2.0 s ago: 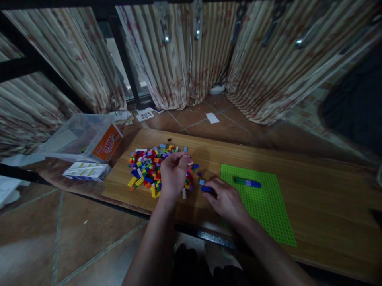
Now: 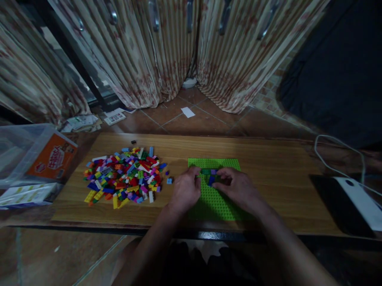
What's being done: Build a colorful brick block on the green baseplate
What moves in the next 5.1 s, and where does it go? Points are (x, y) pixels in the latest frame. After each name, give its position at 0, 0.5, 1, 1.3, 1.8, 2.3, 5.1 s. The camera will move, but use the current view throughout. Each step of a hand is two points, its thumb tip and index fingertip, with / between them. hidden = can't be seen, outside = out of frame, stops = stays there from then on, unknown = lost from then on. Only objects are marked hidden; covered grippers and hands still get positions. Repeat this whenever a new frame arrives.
left hand: (197, 179)/(202, 172) (198, 180)/(202, 173) (199, 183)/(203, 174) (200, 182)/(203, 174) (203, 182)/(207, 180) (202, 188)/(205, 187) unknown
right hand: (213, 184)/(214, 177) (209, 186)/(207, 180) (209, 180)/(208, 174) (210, 178)/(207, 177) (208, 178)/(206, 182) (208, 179)/(208, 185) (126, 184)/(127, 185)

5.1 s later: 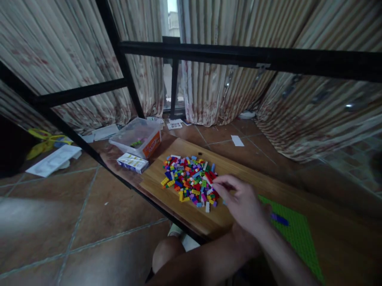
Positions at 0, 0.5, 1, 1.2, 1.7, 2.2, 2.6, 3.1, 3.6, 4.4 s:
gray brick: hidden hidden (234, 169) (288, 211) (268, 228) (264, 229) (264, 225) stops
right hand: (217, 186)/(214, 187) (181, 168)/(180, 168) (232, 174)/(234, 171) (283, 213)/(285, 212) (270, 231)/(266, 229) (268, 237)/(265, 229) (263, 230)/(264, 223) (270, 228)/(268, 225) (270, 227)/(265, 229) (268, 225)/(262, 226)

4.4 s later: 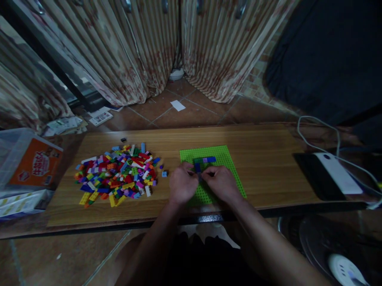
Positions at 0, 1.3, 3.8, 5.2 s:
yellow brick: hidden hidden (136, 171) (200, 177)
left hand: (194, 176)/(194, 168) (222, 197)/(204, 171) (182, 181)/(182, 163) (189, 173)/(186, 165)
right hand: (203, 173)/(200, 176) (215, 158)/(217, 161) (148, 174)/(142, 168) (201, 178)/(196, 177)

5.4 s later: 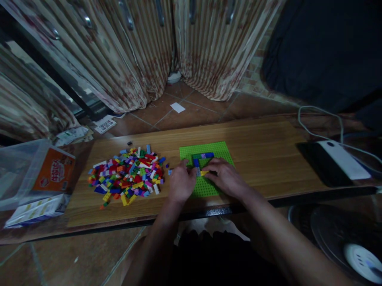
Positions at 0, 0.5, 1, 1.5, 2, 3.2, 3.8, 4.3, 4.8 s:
left hand: (195, 169)/(189, 162) (200, 170)/(191, 162) (199, 170)/(191, 159) (205, 173)/(207, 168) (221, 187)/(210, 173) (230, 194)/(222, 176) (197, 194)/(197, 179) (145, 179)/(148, 169) (158, 186)/(153, 168)
right hand: (205, 174)/(201, 174) (205, 174)/(201, 173) (205, 176)/(202, 172) (219, 156)/(215, 156) (217, 155)/(212, 156) (204, 164)/(205, 162) (145, 166)/(152, 163) (105, 174)/(105, 173) (120, 173)/(120, 169)

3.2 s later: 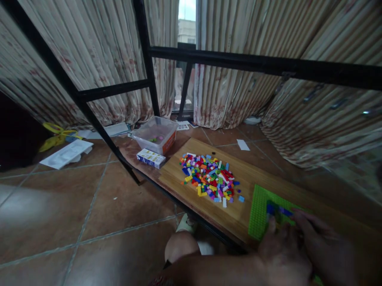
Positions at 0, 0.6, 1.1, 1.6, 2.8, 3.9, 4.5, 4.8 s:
small orange brick: hidden hidden hidden hidden (276, 186) (291, 228) (299, 222) (292, 216)
left hand: (317, 272)/(307, 244) (283, 236)/(287, 224) (232, 186)/(234, 180) (237, 199)/(239, 183) (270, 233)/(276, 243) (277, 214)/(278, 212) (273, 215)/(276, 214) (274, 216)/(276, 214)
right hand: (297, 215)/(292, 215) (251, 180)/(249, 180) (201, 162)/(199, 161) (204, 167)/(203, 164) (281, 192)/(275, 182) (293, 233)/(291, 212) (299, 225)/(298, 215) (290, 216)/(297, 209)

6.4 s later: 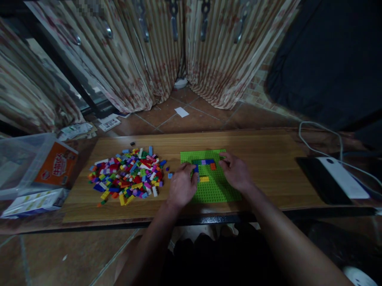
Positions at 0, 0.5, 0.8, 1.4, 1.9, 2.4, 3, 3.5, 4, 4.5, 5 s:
yellow brick: hidden hidden hidden hidden hidden hidden hidden hidden (118, 166) (216, 169) (214, 177)
left hand: (195, 173)/(197, 169) (197, 175)/(199, 170) (200, 174)/(203, 166) (176, 182)/(181, 169) (179, 191)/(184, 177) (145, 186)/(151, 172) (145, 186)/(153, 174) (127, 185)/(130, 175) unknown
right hand: (221, 162)/(218, 155) (210, 167)/(213, 157) (208, 168)/(211, 159) (154, 185)/(154, 176) (149, 187)/(149, 181) (110, 197)/(111, 194) (119, 188)/(114, 188) (104, 199)/(101, 202) (121, 178)/(113, 172) (218, 171)/(215, 160) (216, 180)/(209, 167)

